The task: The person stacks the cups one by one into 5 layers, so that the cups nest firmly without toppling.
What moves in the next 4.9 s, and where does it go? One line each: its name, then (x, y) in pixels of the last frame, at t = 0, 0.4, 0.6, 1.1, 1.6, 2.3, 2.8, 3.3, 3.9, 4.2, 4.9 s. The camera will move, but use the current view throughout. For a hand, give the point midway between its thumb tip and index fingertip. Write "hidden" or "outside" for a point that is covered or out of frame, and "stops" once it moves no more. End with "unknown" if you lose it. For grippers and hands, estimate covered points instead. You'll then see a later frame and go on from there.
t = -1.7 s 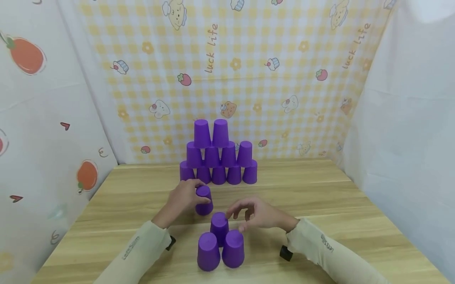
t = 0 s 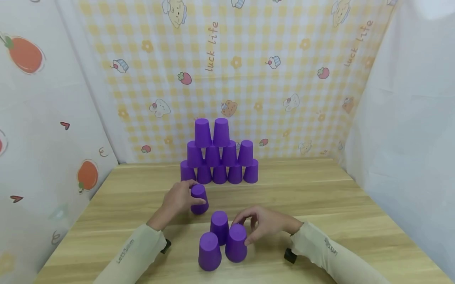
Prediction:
purple plastic cup: (199, 199) (198, 198) (198, 198) (198, 199) (201, 194) (204, 182) (206, 176) (205, 177) (209, 177) (210, 176) (216, 164)
purple plastic cup: (237, 243) (239, 235) (241, 229) (242, 211) (243, 197) (242, 179) (242, 164) (242, 150) (244, 136) (243, 135) (240, 133)
left hand: (198, 195) (197, 194) (196, 194) (195, 194) (198, 188) (201, 175) (204, 169) (203, 170) (208, 170) (209, 168) (213, 156)
right hand: (236, 239) (239, 229) (240, 223) (241, 203) (243, 190) (242, 173) (242, 155) (241, 141) (243, 128) (241, 126) (239, 124)

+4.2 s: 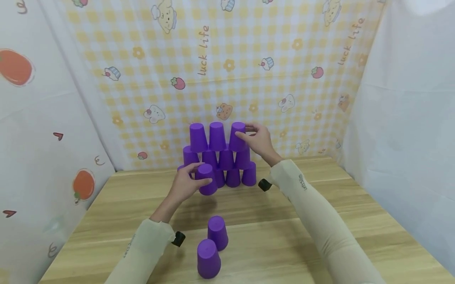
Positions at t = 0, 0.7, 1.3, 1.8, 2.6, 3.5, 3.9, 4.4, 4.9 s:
purple plastic cup: (206, 180) (212, 168) (211, 163) (211, 153) (205, 133) (201, 113) stops
left hand: (205, 173) (209, 160) (206, 155) (205, 144) (199, 122) (195, 104) (197, 103) (198, 105) (197, 112)
right hand: (236, 128) (234, 127) (240, 133) (233, 155) (220, 203) (215, 229) stops

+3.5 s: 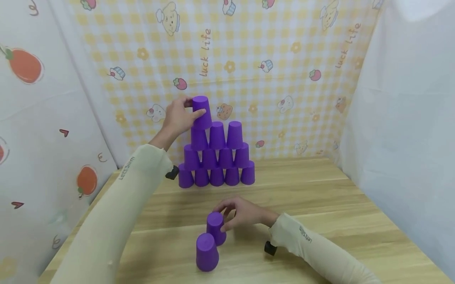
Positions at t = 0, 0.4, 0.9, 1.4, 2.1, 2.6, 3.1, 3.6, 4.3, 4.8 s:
purple plastic cup: (216, 227) (216, 228) (217, 228) (217, 227) (219, 225) (221, 222) (224, 213) (227, 199) (229, 177) (230, 161)
left hand: (196, 104) (199, 103) (200, 105) (198, 111) (193, 119) (197, 140) (202, 162) (205, 184) (211, 210) (208, 231)
right hand: (214, 224) (214, 224) (215, 225) (216, 223) (217, 220) (219, 218) (223, 207) (225, 192) (228, 168) (230, 152)

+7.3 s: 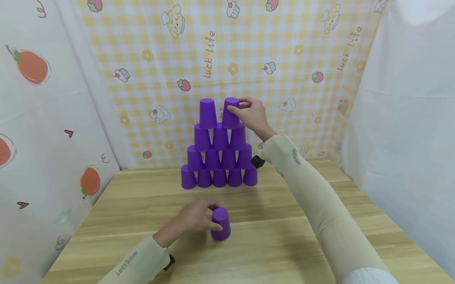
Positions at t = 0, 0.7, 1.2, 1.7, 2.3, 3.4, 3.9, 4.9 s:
purple plastic cup: (220, 224) (220, 223) (222, 223) (222, 197) (222, 167) (219, 101) (219, 84) (217, 86)
left hand: (219, 221) (219, 222) (220, 223) (222, 195) (219, 163) (214, 93) (213, 78) (208, 82)
right hand: (230, 103) (228, 103) (234, 106) (239, 110) (237, 124) (237, 162) (233, 166) (238, 168)

